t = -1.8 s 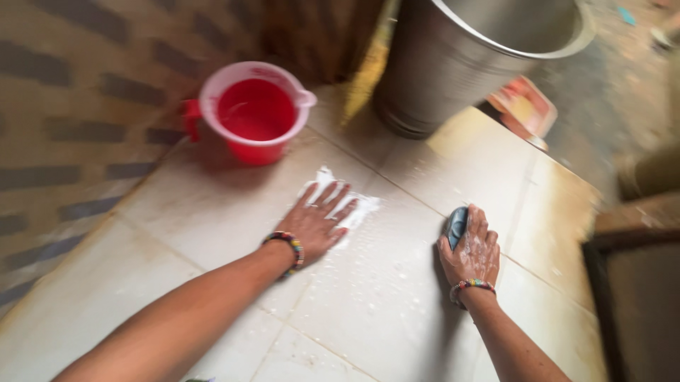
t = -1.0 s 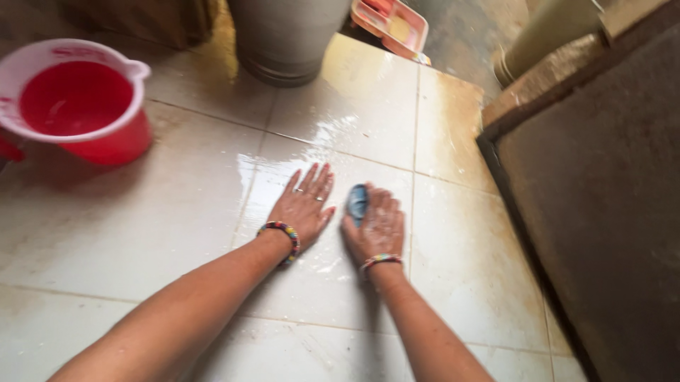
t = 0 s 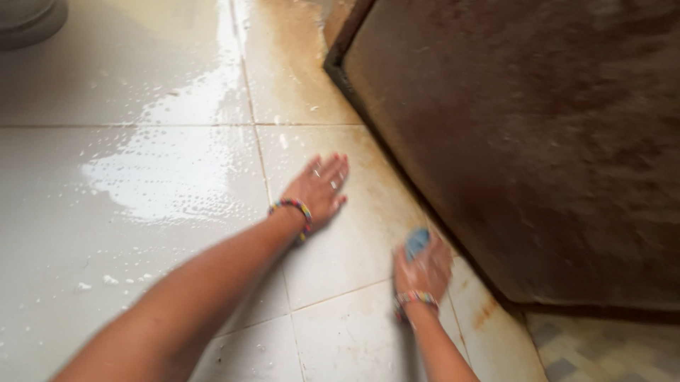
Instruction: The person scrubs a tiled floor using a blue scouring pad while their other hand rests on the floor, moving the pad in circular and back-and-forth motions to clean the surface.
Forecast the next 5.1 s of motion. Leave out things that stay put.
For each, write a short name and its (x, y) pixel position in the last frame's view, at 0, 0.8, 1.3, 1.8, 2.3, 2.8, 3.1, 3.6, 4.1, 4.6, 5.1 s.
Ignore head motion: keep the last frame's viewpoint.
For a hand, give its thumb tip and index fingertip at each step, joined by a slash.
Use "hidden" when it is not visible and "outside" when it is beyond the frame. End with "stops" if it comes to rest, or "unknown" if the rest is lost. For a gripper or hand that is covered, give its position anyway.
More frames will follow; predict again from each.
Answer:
blue scrub brush: (420, 249) (407, 209) (442, 313) (415, 189) (429, 259) outside (500, 360) (505, 311) (481, 342) (483, 320) outside
left hand: (344, 197)/(346, 161) (337, 177)/(335, 140) (397, 292)/(416, 256) (377, 177)/(382, 147) (401, 218)/(403, 184) (454, 359)/(464, 319) (442, 328)/(462, 303) (400, 261)/(407, 232) stops
right hand: (402, 245)/(434, 228) (391, 211)/(415, 185) (424, 315)/(441, 283) (386, 183)/(406, 163) (400, 252)/(425, 228) (510, 371)/(543, 366) (479, 340)/(518, 335) (489, 305)/(515, 296) (463, 326)/(506, 324) (466, 312)/(492, 304) (540, 372)/outside

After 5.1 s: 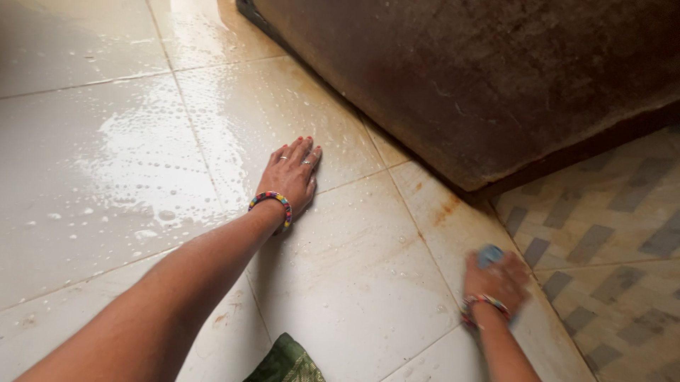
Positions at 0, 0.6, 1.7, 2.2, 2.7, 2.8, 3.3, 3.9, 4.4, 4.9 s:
blue scrub brush: (491, 262) (411, 203) (487, 205) (530, 289) (393, 233) (384, 220) (505, 278) (396, 220) (447, 245) (520, 329)
left hand: (311, 177)/(317, 147) (317, 177)/(323, 145) (378, 161)/(377, 129) (387, 201)/(389, 166) (359, 211)/(368, 178) (341, 195)/(345, 164) (328, 190)/(330, 159) (330, 190)/(332, 159) (332, 188)/(333, 157) (336, 183)/(335, 151)
right hand: (473, 252)/(511, 256) (389, 194)/(418, 182) (458, 201)/(485, 188) (505, 275)/(538, 278) (358, 211)/(383, 202) (349, 199)/(373, 188) (482, 265)/(514, 269) (376, 206)/(412, 202) (421, 232)/(449, 220) (497, 318)/(555, 322)

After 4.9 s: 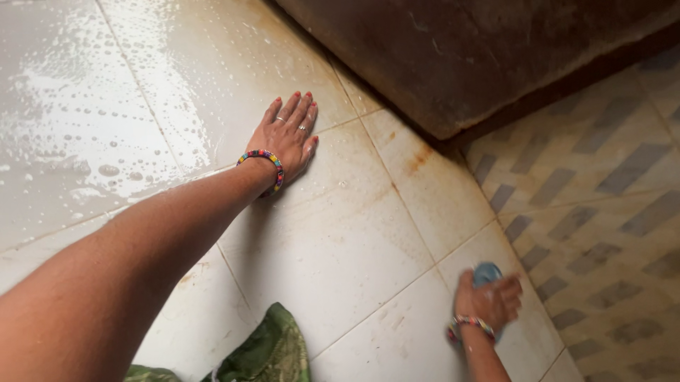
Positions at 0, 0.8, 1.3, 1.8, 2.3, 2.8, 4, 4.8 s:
blue scrub brush: (487, 282) (413, 166) (438, 253) (353, 179) (358, 186) (314, 209) (345, 235) (382, 173)
left hand: (313, 139)/(313, 102) (322, 130)/(323, 95) (330, 139)/(330, 105) (329, 153)/(335, 121) (340, 137)/(342, 135) (352, 209)/(342, 200) (384, 244)/(376, 232) (418, 176)/(415, 162)
right hand: (467, 273)/(518, 276) (388, 155)/(421, 133) (420, 238)/(454, 233) (321, 179)/(346, 156) (309, 166)/(339, 129) (268, 204)/(303, 176) (305, 223)/(338, 210) (350, 150)/(382, 138)

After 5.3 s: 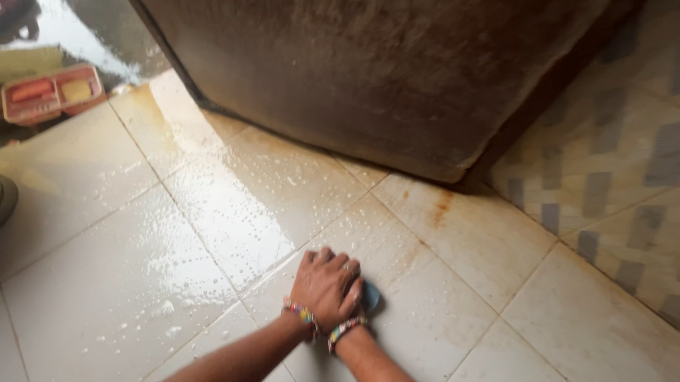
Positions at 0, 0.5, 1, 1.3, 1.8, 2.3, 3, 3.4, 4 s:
blue scrub brush: (348, 292) (337, 198) (381, 280) (390, 271) (386, 207) (350, 286) (320, 200) (351, 236) (397, 255)
left hand: (358, 287)/(352, 274) (338, 183)/(337, 175) (402, 274)/(399, 254) (412, 265)/(407, 247) (406, 198)/(404, 181) (360, 277)/(355, 264) (320, 183)/(317, 178) (362, 223)/(362, 212) (420, 247)/(417, 231)
right hand: (311, 289)/(321, 260) (311, 207)/(317, 185) (341, 266)/(349, 240) (355, 246)/(364, 221) (362, 204)/(372, 183) (310, 283)/(314, 254) (296, 211)/(298, 192) unknown

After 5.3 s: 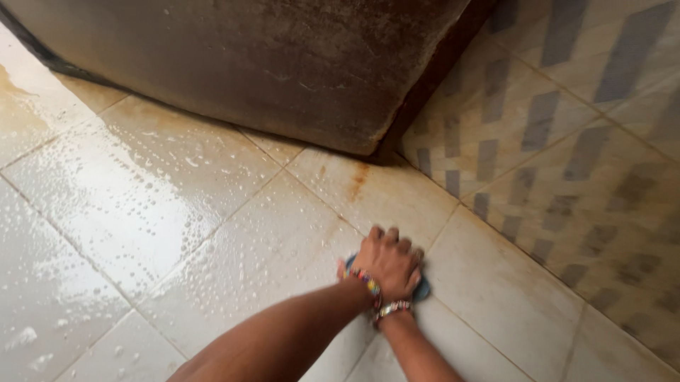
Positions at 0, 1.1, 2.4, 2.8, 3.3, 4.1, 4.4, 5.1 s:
blue scrub brush: (388, 276) (429, 321) (489, 299) (510, 333) (533, 269) (509, 290) (490, 321) (479, 235)
left hand: (414, 275)/(411, 261) (456, 326)/(454, 309) (511, 289)/(501, 263) (524, 323)/(515, 312) (547, 258)/(536, 245) (519, 277)/(508, 267) (486, 305)/(478, 280) (457, 261)/(445, 223)

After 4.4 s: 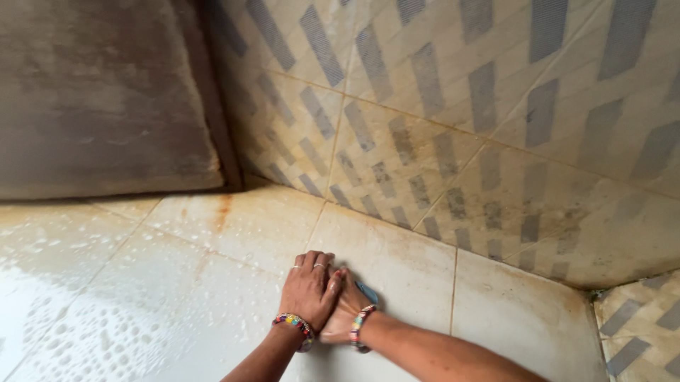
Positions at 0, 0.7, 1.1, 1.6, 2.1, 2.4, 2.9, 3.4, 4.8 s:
blue scrub brush: (353, 291) (336, 223) (349, 235) (433, 309) (336, 288) (351, 287) (422, 317) (296, 274) (273, 280)
left hand: (336, 277)/(331, 259) (318, 251)/(302, 222) (312, 256)/(306, 226) (277, 301)/(286, 274) (278, 295)/(278, 277) (281, 294)/(280, 275) (275, 287)/(279, 261) (264, 281)/(262, 251) (247, 282)/(234, 251)
right hand: (312, 327)/(303, 289) (312, 235)/(321, 199) (326, 242)/(336, 204) (413, 326)/(405, 281) (317, 307)/(305, 272) (333, 307)/(321, 269) (407, 336)/(392, 298) (283, 295)/(269, 260) (264, 302)/(248, 261)

